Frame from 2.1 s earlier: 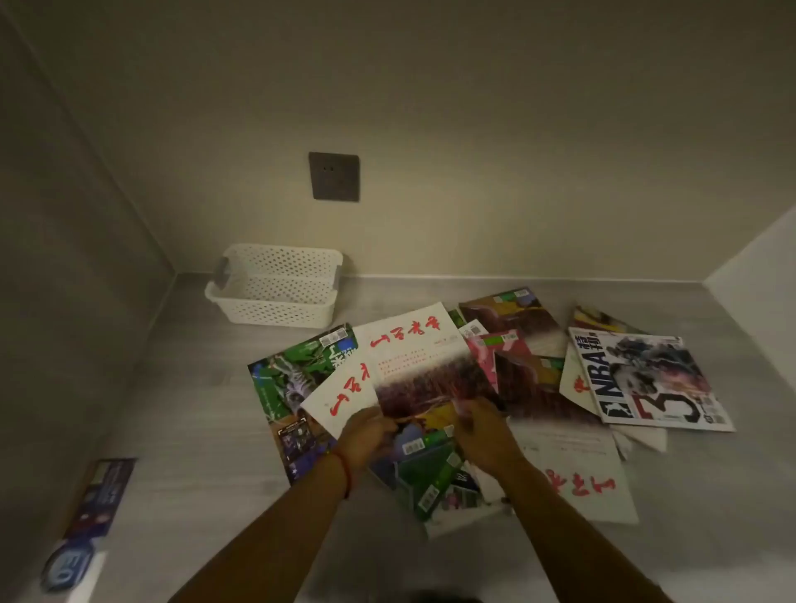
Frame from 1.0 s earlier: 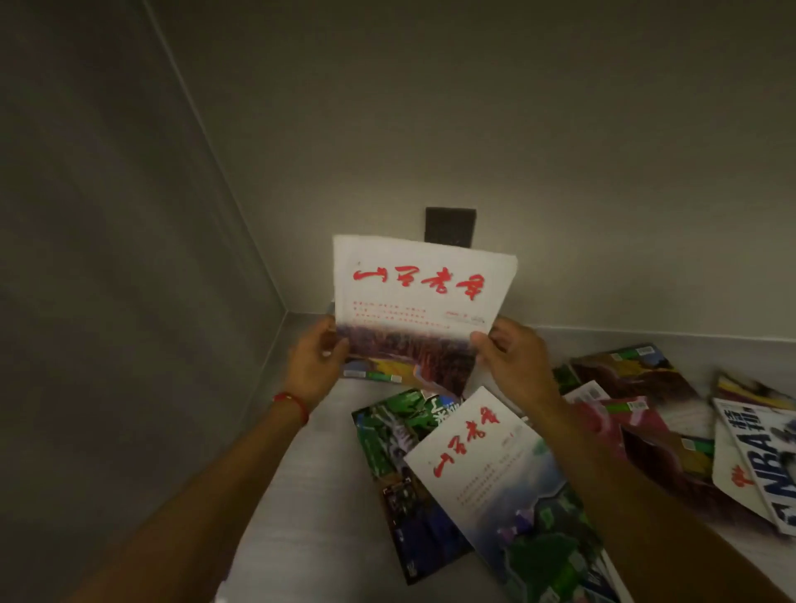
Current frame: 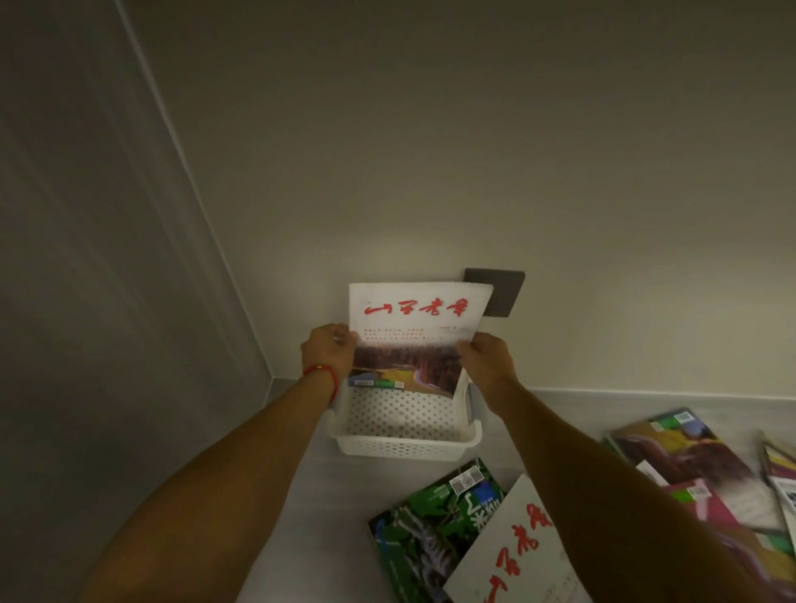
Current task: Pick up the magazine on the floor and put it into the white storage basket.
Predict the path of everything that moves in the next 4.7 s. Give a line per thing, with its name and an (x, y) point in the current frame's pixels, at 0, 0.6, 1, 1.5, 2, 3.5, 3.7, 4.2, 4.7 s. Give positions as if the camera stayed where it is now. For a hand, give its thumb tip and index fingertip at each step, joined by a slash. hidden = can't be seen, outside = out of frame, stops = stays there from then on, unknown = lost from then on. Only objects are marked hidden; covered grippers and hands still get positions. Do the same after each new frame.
white magazine with lotus cover: (535, 572) (535, 572) outside outside (448, 467) (413, 342) stops
NBA magazine with green court cover: (442, 547) (442, 547) (442, 547) (442, 547) (442, 547) (442, 547) (442, 547) (442, 547) outside
left hand: (355, 334)/(353, 336) (357, 379)/(356, 372) outside/(466, 563) (442, 582)/(433, 543) (379, 482)/(385, 470) (367, 341)/(352, 332) (367, 343)/(352, 334) (419, 508)/(427, 481) outside
right hand: (461, 341)/(458, 342) (522, 436)/(514, 421) (580, 573)/(589, 531) (571, 552)/(561, 533) (521, 455)/(518, 452) (474, 333)/(475, 334) (472, 340)/(471, 335) (548, 507)/(541, 514) outside/(542, 596)

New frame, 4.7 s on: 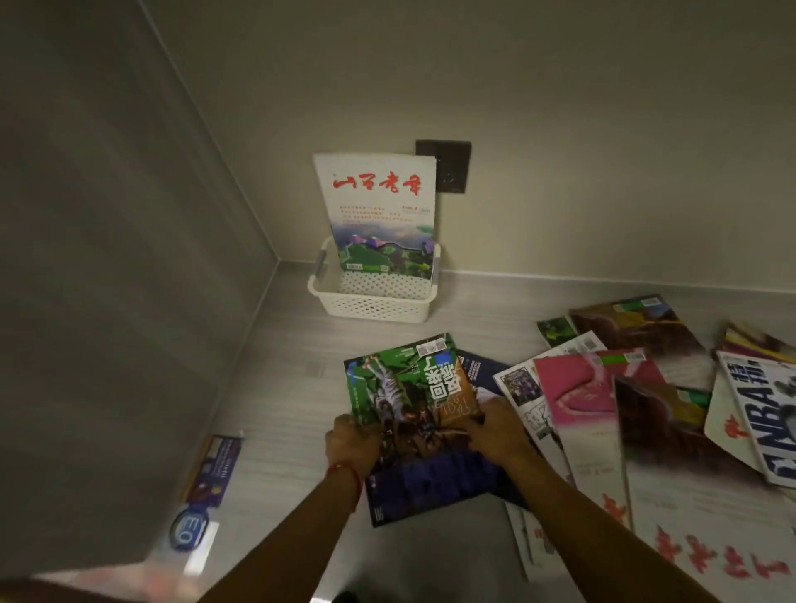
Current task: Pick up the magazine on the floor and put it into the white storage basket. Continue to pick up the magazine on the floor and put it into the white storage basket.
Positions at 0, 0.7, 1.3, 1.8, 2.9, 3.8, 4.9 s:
NBA magazine with green court cover: (420, 429) (405, 428) (339, 328) (340, 189) (377, 219) stops
second white magazine with autumn landscape cover: (696, 491) (696, 491) (696, 491) (696, 491) (696, 491) (733, 496) (635, 500)
left hand: (382, 432)/(366, 424) (416, 381)/(421, 371) (317, 322)/(329, 315) (300, 207)/(302, 214) (335, 239)/(327, 223) (551, 457)/(559, 437) (561, 441)/(563, 425)
right hand: (459, 416)/(461, 409) (435, 364)/(441, 354) (421, 331)/(412, 325) (420, 191)/(418, 202) (436, 242)/(443, 228) (614, 466)/(662, 424) (633, 499)/(645, 474)

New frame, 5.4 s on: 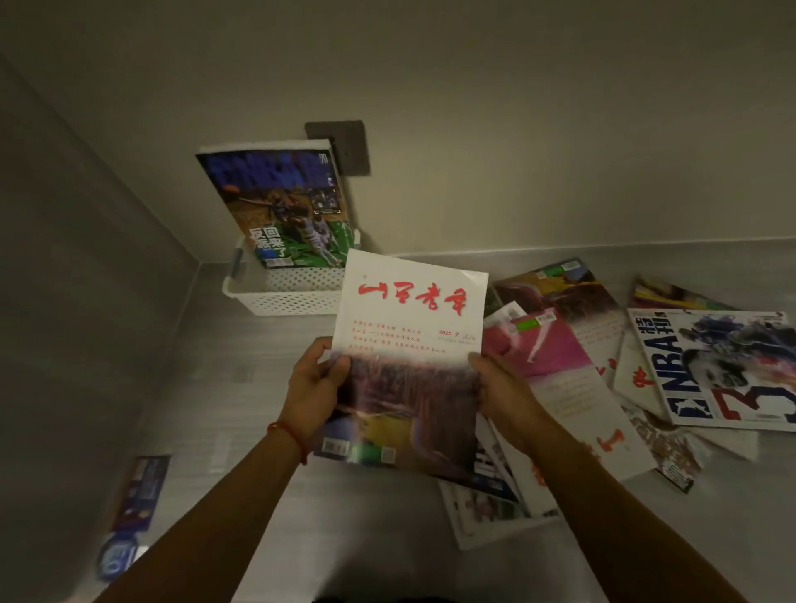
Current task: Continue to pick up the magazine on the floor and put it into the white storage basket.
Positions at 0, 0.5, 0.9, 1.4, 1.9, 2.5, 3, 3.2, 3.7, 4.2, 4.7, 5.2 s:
second white magazine with autumn landscape cover: (405, 367) (259, 189) (274, 208) (285, 217) (285, 215) (285, 215) (285, 215) (285, 215) (285, 215) (285, 215) (285, 215) hidden
white and pink magazine: (560, 398) (560, 398) (560, 398) (560, 398) (560, 398) (542, 408) (593, 393) (536, 400) (366, 348) (248, 200) (279, 224) (286, 213)
left hand: (348, 357)/(352, 349) (204, 220)/(209, 231) (224, 224)/(226, 225) (241, 242)/(241, 229) (290, 315)/(292, 297) (470, 440)/(484, 424) (567, 357)/(571, 322) (530, 351)/(536, 325) (320, 321)/(332, 317) (204, 222)/(208, 207) (233, 229)/(241, 226) (251, 238)/(244, 217)
right hand: (468, 357)/(457, 349) (343, 192)/(349, 205) (330, 201)/(330, 212) (339, 221)/(338, 226) (411, 316)/(404, 303) (574, 414)/(615, 403) (607, 369)/(606, 357) (563, 356)/(554, 338) (435, 332)/(437, 316) (311, 184)/(319, 179) (332, 203)/(339, 210) (323, 230)/(337, 205)

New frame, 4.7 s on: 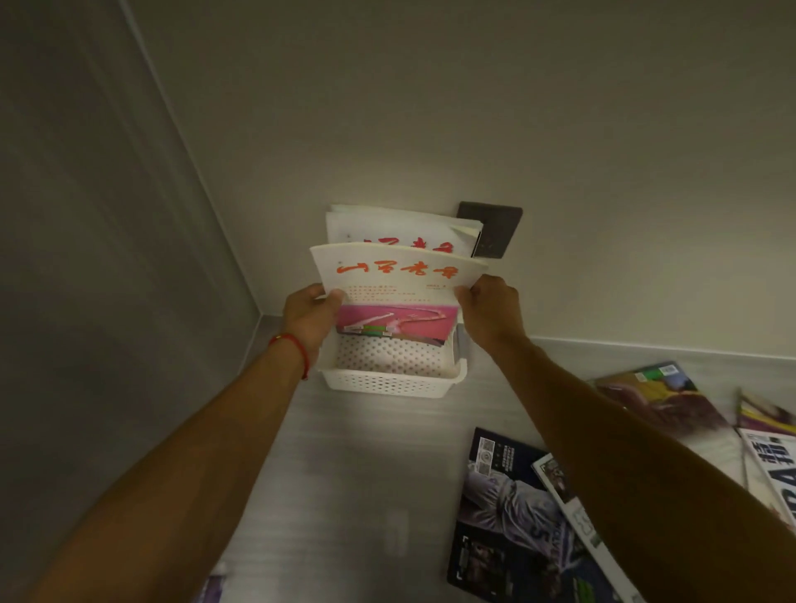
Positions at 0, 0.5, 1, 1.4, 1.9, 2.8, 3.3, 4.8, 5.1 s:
white NBA magazine with several players: (585, 516) (585, 516) (585, 516) (601, 518) (603, 523) (561, 515) (463, 439) (399, 287) (405, 292)
left hand: (340, 293)/(344, 289) (355, 305)/(344, 277) (445, 432)/(450, 402) (608, 575)/(603, 533) (607, 578)/(599, 537) (557, 484)/(559, 471) (413, 439)/(417, 428) (357, 317)/(350, 296) (465, 455)/(480, 439)
right hand: (463, 282)/(462, 288) (441, 307)/(456, 280) (556, 466)/(545, 447) (708, 558)/(723, 537) (737, 552)/(730, 542) (748, 499)/(713, 478) (553, 446)/(540, 435) (500, 342)/(489, 333) (606, 457)/(595, 462)

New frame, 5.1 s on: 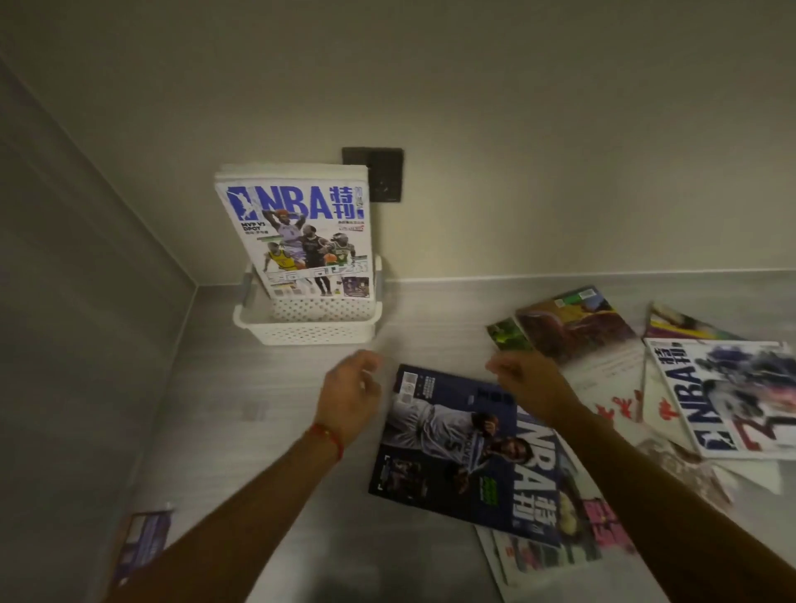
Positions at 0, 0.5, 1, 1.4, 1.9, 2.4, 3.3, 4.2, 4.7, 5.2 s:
navy NBA magazine with Wolves player: (466, 450) (442, 443) (424, 471) (418, 430) (322, 275) (299, 235) (300, 243) stops
white NBA magazine with large 3: (734, 395) (734, 395) (734, 395) (734, 395) (734, 395) (734, 395) (734, 395) (711, 390) (659, 418) (634, 407)
left hand: (368, 384)/(382, 368) (482, 414)/(478, 372) (445, 428)/(435, 401) (388, 414)/(388, 392) (237, 291)/(244, 300) (227, 245)/(232, 243) (274, 308)/(272, 284) (568, 459)/(595, 443) (663, 448)/(669, 458) (611, 404)/(635, 385)
right hand: (500, 371)/(493, 377) (572, 490)/(561, 472) (579, 469)/(569, 458) (503, 417)/(495, 392) (388, 252)/(385, 246) (350, 214)/(359, 217) (406, 307)/(397, 291) (673, 445)/(709, 416) (656, 501)/(667, 468) (743, 419)/(751, 367)

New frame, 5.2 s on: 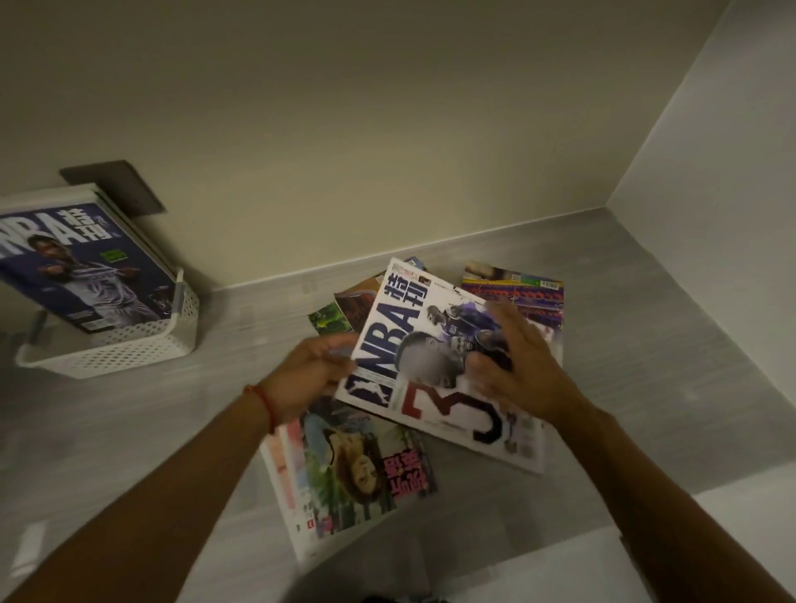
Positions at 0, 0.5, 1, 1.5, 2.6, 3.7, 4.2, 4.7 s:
white NBA magazine with large 3: (445, 363) (352, 380) (159, 360) (59, 256) (82, 274) stops
white magazine with purple festive cover: (516, 305) (516, 305) (516, 305) (516, 305) (516, 305) (508, 331) (518, 325) (427, 400)
left hand: (355, 365)/(375, 342) (261, 371)/(269, 361) (32, 381)/(37, 354) outside (26, 323)/(18, 302) (356, 448)/(380, 398) (351, 421)/(371, 393) (423, 339)/(429, 311)
right hand: (469, 353)/(483, 305) (390, 352)/(379, 334) (216, 336)/(217, 349) (105, 241)/(114, 253) (168, 303)/(164, 294) (513, 378)/(548, 372) (558, 356)/(566, 342) (480, 335)/(474, 334)

